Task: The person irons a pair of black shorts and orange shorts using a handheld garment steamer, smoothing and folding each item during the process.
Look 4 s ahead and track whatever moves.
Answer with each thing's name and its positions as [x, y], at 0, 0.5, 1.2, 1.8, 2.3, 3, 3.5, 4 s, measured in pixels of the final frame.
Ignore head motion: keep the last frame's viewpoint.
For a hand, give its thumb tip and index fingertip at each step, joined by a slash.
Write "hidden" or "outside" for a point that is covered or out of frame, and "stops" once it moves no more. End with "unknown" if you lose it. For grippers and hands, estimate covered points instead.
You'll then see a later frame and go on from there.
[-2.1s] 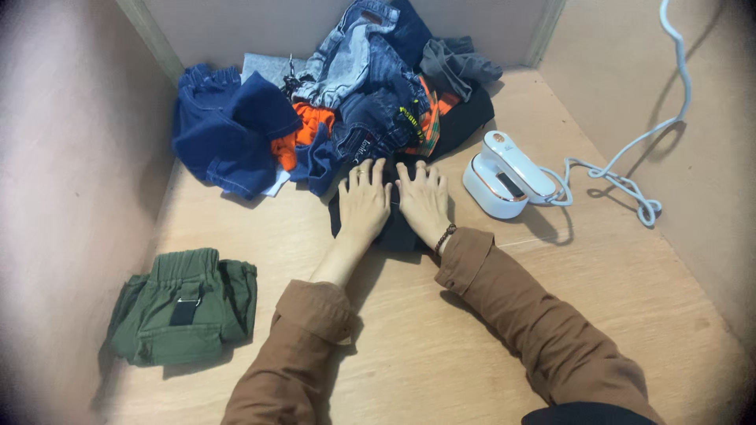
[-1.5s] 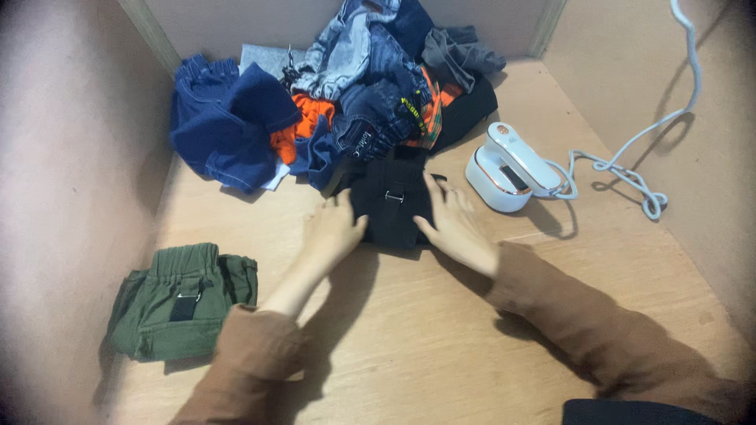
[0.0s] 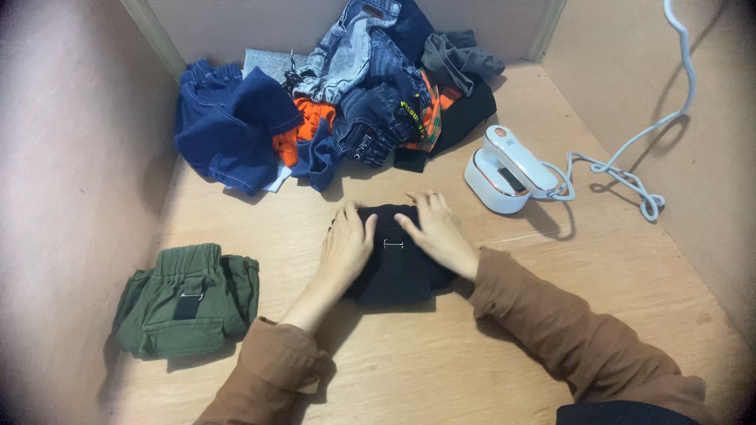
black shorts: [393, 256] [394, 258] [393, 260] [198, 261] [182, 297] [183, 288] [197, 266] [204, 259]
left hand: [372, 217]/[358, 206] [382, 216]/[368, 202] [368, 248]/[346, 227] [171, 245]/[115, 210] [145, 290]/[93, 255] [173, 360]/[182, 285] [185, 334]/[192, 253] [238, 160]/[231, 126]
right hand: [399, 220]/[412, 196] [392, 221]/[409, 205] [412, 235]/[431, 211] [234, 225]/[250, 207] [195, 273]/[231, 247] [196, 268]/[239, 230] [232, 251]/[260, 210] [403, 311]/[388, 276]

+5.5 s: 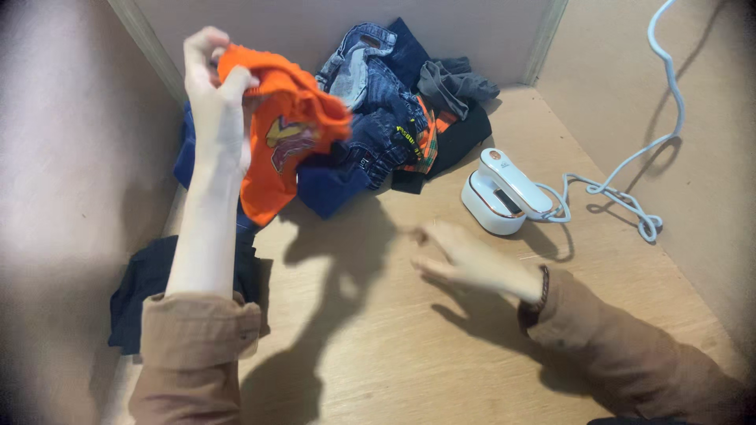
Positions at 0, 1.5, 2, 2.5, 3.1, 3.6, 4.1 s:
orange shorts: [283, 128] [399, 213] [427, 226] [399, 288] [403, 287] [397, 266] [392, 264]
left hand: [249, 76]/[224, 41] [332, 201]/[336, 171] [375, 263]/[374, 237] [303, 259]/[288, 257] [334, 190]/[320, 181] [305, 213]/[299, 211] [335, 335]/[334, 311]
right hand: [413, 262]/[411, 237] [486, 110]/[477, 97] [379, 73]/[371, 64] [398, 204]/[392, 194] [426, 219]/[422, 209] [449, 176]/[448, 169] [476, 334]/[483, 317]

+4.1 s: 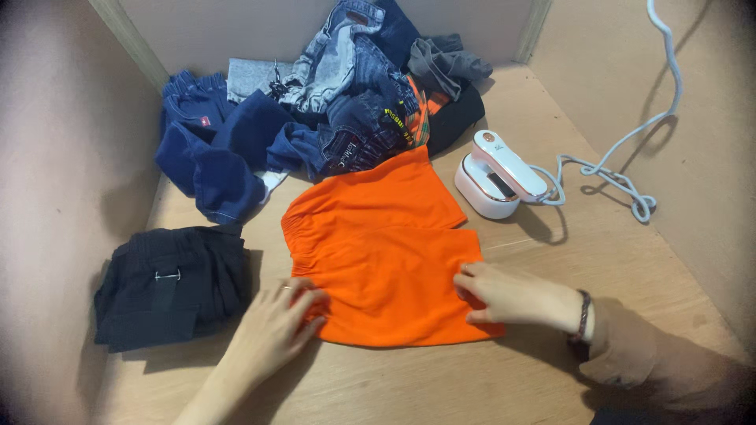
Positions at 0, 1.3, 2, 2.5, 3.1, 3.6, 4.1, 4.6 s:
orange shorts: [384, 254] [388, 272] [393, 274] [395, 272] [395, 271] [391, 274] stops
left hand: [327, 328]/[326, 304] [303, 229]/[292, 224] [303, 201]/[290, 203] [417, 289]/[416, 259] [388, 260]/[388, 243] [332, 273]/[320, 235] [352, 231]/[342, 214] [348, 274]/[340, 238]
right hand: [471, 322]/[478, 305] [458, 220]/[461, 214] [472, 210]/[468, 203] [421, 167]/[426, 164] [419, 182]/[415, 159] [449, 283]/[441, 235] [410, 198]/[408, 175] [417, 252]/[408, 219]

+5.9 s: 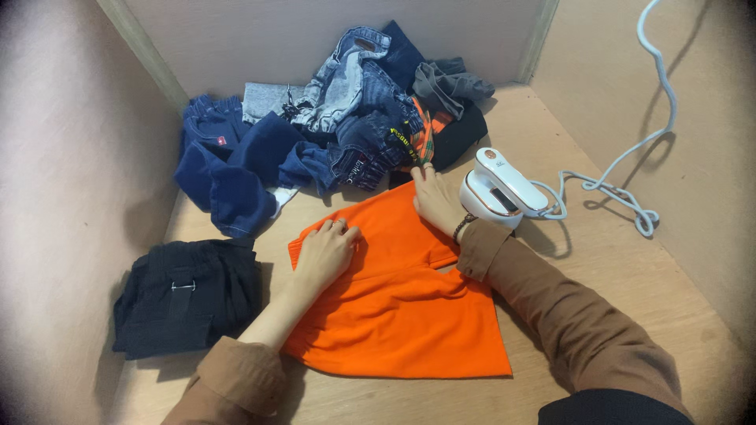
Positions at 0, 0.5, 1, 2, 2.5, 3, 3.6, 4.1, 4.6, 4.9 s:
white handheld garment steamer: [501, 190] [501, 190] [501, 190] [501, 190] [497, 191] [422, 191] [340, 221] [339, 233] [346, 249] [334, 232]
left hand: [352, 242]/[352, 236] [361, 277]/[358, 265] [360, 274]/[359, 258] [371, 260]/[367, 230] [332, 284]/[302, 250] [329, 286]/[297, 252] [329, 284]/[298, 252] [330, 285]/[299, 253] [328, 285]/[297, 253] [307, 276]/[294, 247]
right hand: [422, 195]/[418, 176] [423, 258]/[415, 248] [422, 228]/[418, 208] [408, 235]/[405, 207] [501, 185]/[517, 191] [434, 201]/[438, 185] [330, 216]/[320, 178] [329, 228]/[322, 192] [341, 247]/[327, 207] [324, 228]/[316, 188]

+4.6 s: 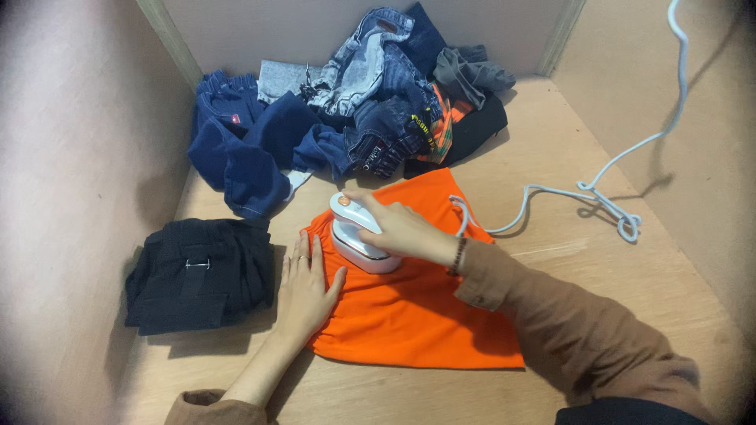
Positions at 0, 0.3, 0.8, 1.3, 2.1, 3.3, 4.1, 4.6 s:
white handheld garment steamer: [364, 234] [352, 216] [354, 210] [369, 230] [411, 186] [478, 314] [490, 264] [409, 188]
left hand: [343, 270]/[312, 235] [322, 259]/[310, 230] [311, 264]/[311, 231] [330, 263]/[320, 236] [326, 267]/[317, 234] [426, 178]/[429, 169] [380, 231]/[376, 207] [348, 271]/[328, 235]
right hand: [359, 232]/[346, 190] [342, 212]/[335, 171] [343, 203]/[338, 162] [366, 226]/[354, 188] [403, 179]/[402, 143] [506, 337]/[456, 291] [504, 282]/[479, 235] [405, 189]/[393, 150]

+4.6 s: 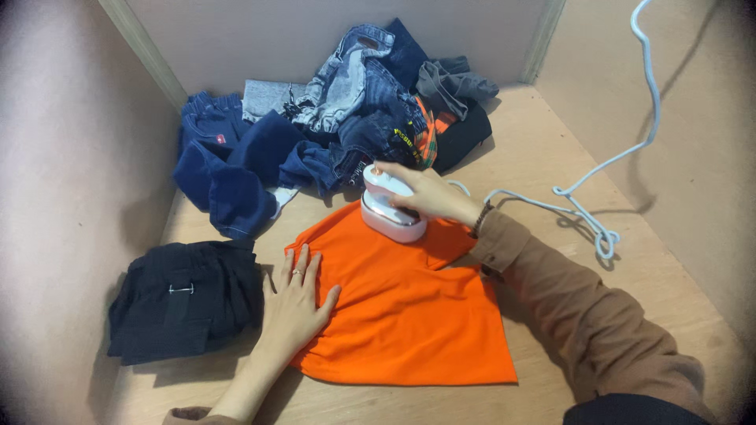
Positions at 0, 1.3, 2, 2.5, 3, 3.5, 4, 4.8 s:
white handheld garment steamer: [392, 203] [419, 199] [428, 210] [409, 194] [381, 204] [371, 224] [398, 233] [413, 197]
right hand: [389, 203]/[375, 165] [410, 188]/[413, 155] [420, 197]/[426, 167] [404, 188]/[408, 156] [378, 204]/[363, 166] [369, 229]/[350, 189] [399, 238]/[372, 203] [414, 193]/[400, 159]

